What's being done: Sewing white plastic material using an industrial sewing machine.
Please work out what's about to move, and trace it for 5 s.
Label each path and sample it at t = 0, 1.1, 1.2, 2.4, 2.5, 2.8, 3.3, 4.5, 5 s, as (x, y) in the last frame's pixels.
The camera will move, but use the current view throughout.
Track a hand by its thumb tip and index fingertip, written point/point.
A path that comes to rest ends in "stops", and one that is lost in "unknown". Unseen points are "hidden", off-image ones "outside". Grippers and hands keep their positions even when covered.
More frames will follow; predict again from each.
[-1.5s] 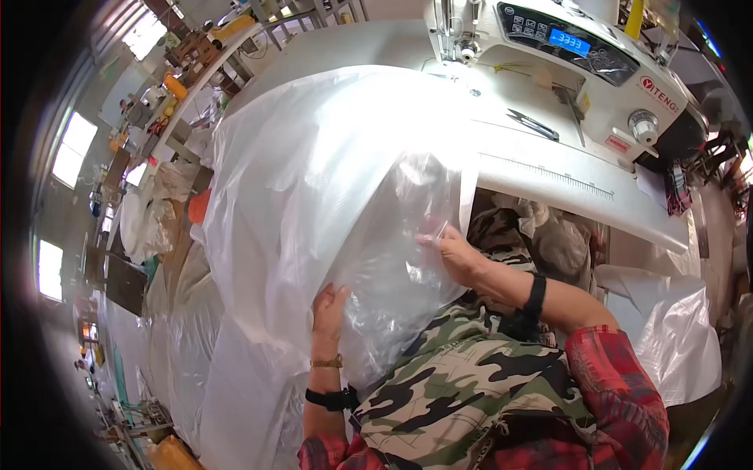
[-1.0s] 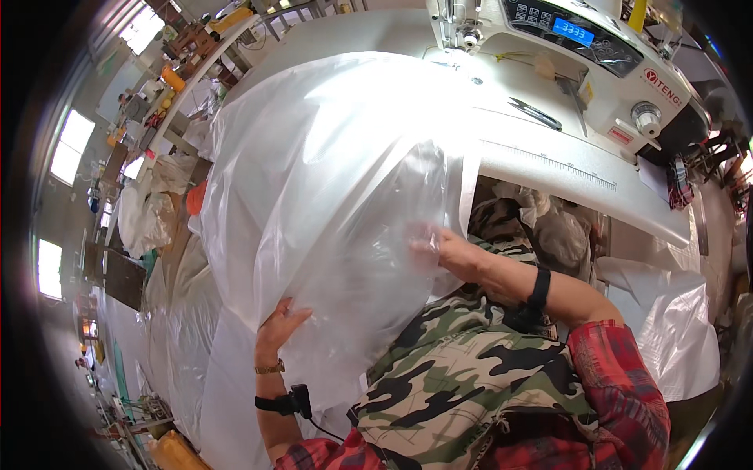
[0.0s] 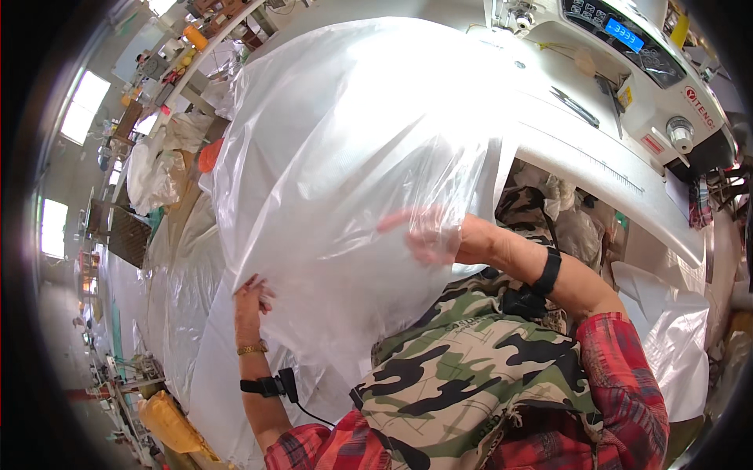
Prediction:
white plastic bag with clear liner: (353, 182) (364, 164) (364, 162) (388, 120) (385, 121) (389, 116) (397, 113) (394, 118) (406, 112)
left hand: (260, 283)/(259, 274) (347, 365)/(344, 358) (339, 352)/(335, 343) (382, 117)/(385, 120) (381, 113)/(382, 124) (379, 93)/(383, 117) (377, 95)/(369, 104) (393, 141)/(384, 137) (374, 127)/(364, 134)
right hand: (414, 232)/(391, 225) (450, 247)/(456, 242) (463, 236)/(472, 233) (462, 197)/(450, 181) (457, 200)/(446, 189) (458, 213)/(456, 210) (439, 258)/(444, 246) (451, 206)/(453, 216) (469, 212)/(473, 218)

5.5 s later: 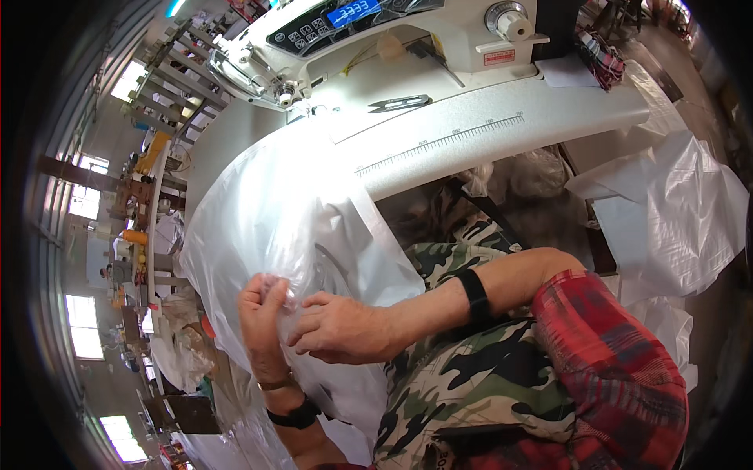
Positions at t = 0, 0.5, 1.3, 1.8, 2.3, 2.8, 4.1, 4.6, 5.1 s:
white plastic bag with clear liner: (288, 241) (287, 253) (276, 252) (264, 268) (279, 262) (284, 269) (267, 265) (271, 268) (267, 255)
left hand: (276, 280)/(283, 291) (212, 257)/(225, 256) (351, 300)/(346, 297) (282, 296)/(279, 287) (357, 298)/(358, 296) (345, 293)/(346, 310) (288, 285)/(285, 287) (363, 284)/(361, 284) (348, 281)/(356, 279)
right hand: (317, 356)/(299, 353) (317, 269)/(323, 239) (363, 276)/(368, 291) (371, 295)/(379, 303) (367, 300)/(372, 305) (384, 308)/(391, 309) (356, 290)/(368, 295) (368, 289)/(379, 285) (372, 311)/(368, 305)

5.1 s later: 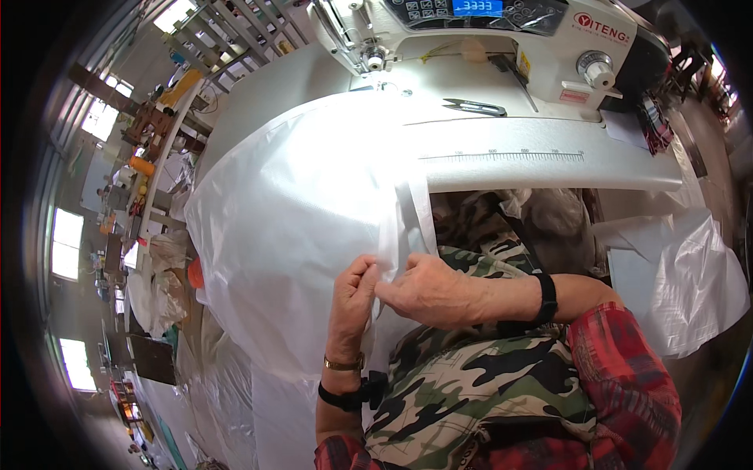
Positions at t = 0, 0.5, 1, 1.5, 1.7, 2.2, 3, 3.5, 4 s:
white plastic bag with clear liner: (300, 217) (305, 222) (305, 222) (302, 221) (303, 216) (275, 166) (280, 219) (275, 233) (272, 235)
left hand: (379, 266)/(387, 266) (377, 258)/(378, 265) (374, 258)/(373, 266) (385, 258)/(389, 261) (379, 257)/(386, 264) (313, 204)/(310, 202) (370, 277)/(374, 277) (370, 275)/(374, 275) (377, 281)/(375, 260)
right hand: (397, 302)/(395, 294) (420, 271)/(421, 263) (449, 286)/(465, 282) (388, 313)/(396, 307) (385, 311)/(388, 306) (285, 266)/(280, 254) (388, 128)/(389, 125) (393, 116)/(391, 115) (396, 113)/(388, 111)

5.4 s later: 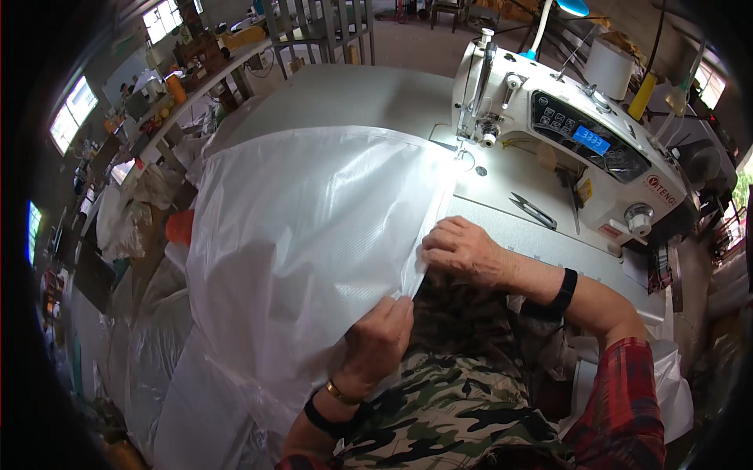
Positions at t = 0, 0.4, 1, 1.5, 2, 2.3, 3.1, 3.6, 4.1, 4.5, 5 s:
white plastic bag with clear liner: (306, 253) (305, 244) (295, 253) (288, 260) (285, 262) (287, 260) (283, 255) stops
left hand: (410, 308)/(410, 305) (401, 303)/(401, 303) (406, 306)/(401, 311) (410, 306)/(402, 308) (404, 317)/(408, 285) (401, 316)/(411, 286) (414, 290)/(410, 277) (411, 293)/(411, 280) (409, 291)/(409, 279) stops
right hand: (438, 267)/(425, 256) (450, 210)/(445, 207) (422, 283)/(411, 275) (423, 297)/(412, 288) (422, 288)/(416, 280) (426, 268)/(426, 260) (431, 245)/(436, 232) (437, 232)/(444, 217) (443, 215)/(451, 203) (449, 200)/(447, 196) (452, 191)/(452, 189)

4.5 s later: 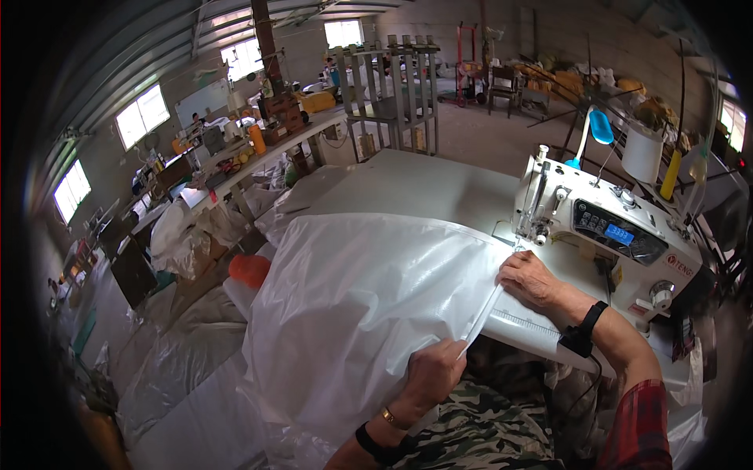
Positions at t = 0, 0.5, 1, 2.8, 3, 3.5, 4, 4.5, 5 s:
white plastic bag with clear liner: (362, 311) (362, 312) (361, 311) (364, 314) (375, 316) (399, 308) (404, 305) (406, 302) (407, 296)
left hand: (464, 357)/(465, 346) (464, 356)/(463, 347) (464, 354)/(464, 342) (479, 369)/(479, 362) (494, 374)/(495, 366) (480, 377)/(488, 364) (476, 376)/(485, 363) (479, 367)/(486, 356) (483, 361)/(484, 353)
right hand: (504, 286)/(502, 283) (507, 279)/(507, 277) (506, 280)/(507, 277) (509, 278)/(510, 276) (509, 278)/(508, 272) (509, 282)/(519, 269) (507, 282)/(513, 267) (506, 276)/(511, 269) (506, 275)/(506, 272)

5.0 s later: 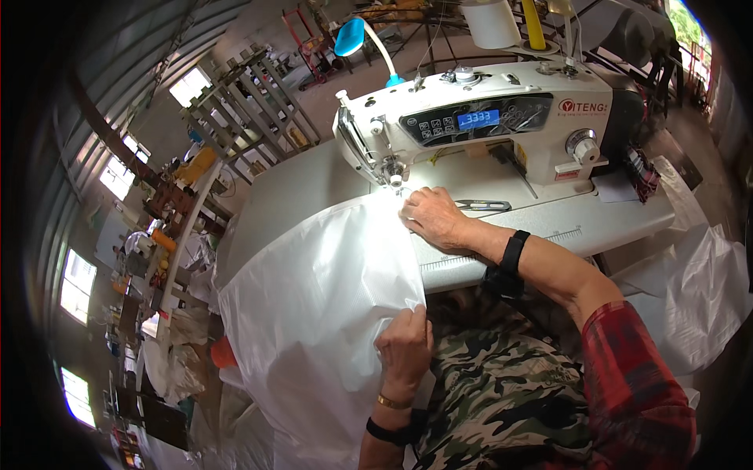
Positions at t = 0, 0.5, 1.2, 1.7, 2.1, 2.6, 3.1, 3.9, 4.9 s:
white plastic bag with clear liner: (324, 305) (314, 289) (314, 317) (310, 323) (312, 323) (314, 292) (304, 285) (319, 306) (321, 301)
left hand: (427, 321)/(423, 313) (406, 283)/(402, 289) (418, 272)/(415, 271) (420, 269)/(416, 269) (419, 269)/(416, 268) (409, 270)/(407, 268) (395, 227)/(392, 230) (323, 299)/(312, 275) (320, 293)/(311, 270)
right hand: (406, 224)/(407, 219) (408, 231)/(402, 222) (419, 232)/(407, 216) (421, 230)/(409, 215) (420, 230)/(409, 216) (413, 235)/(402, 222) (407, 236)/(404, 223) (410, 244)/(405, 229) (433, 376)/(428, 372)

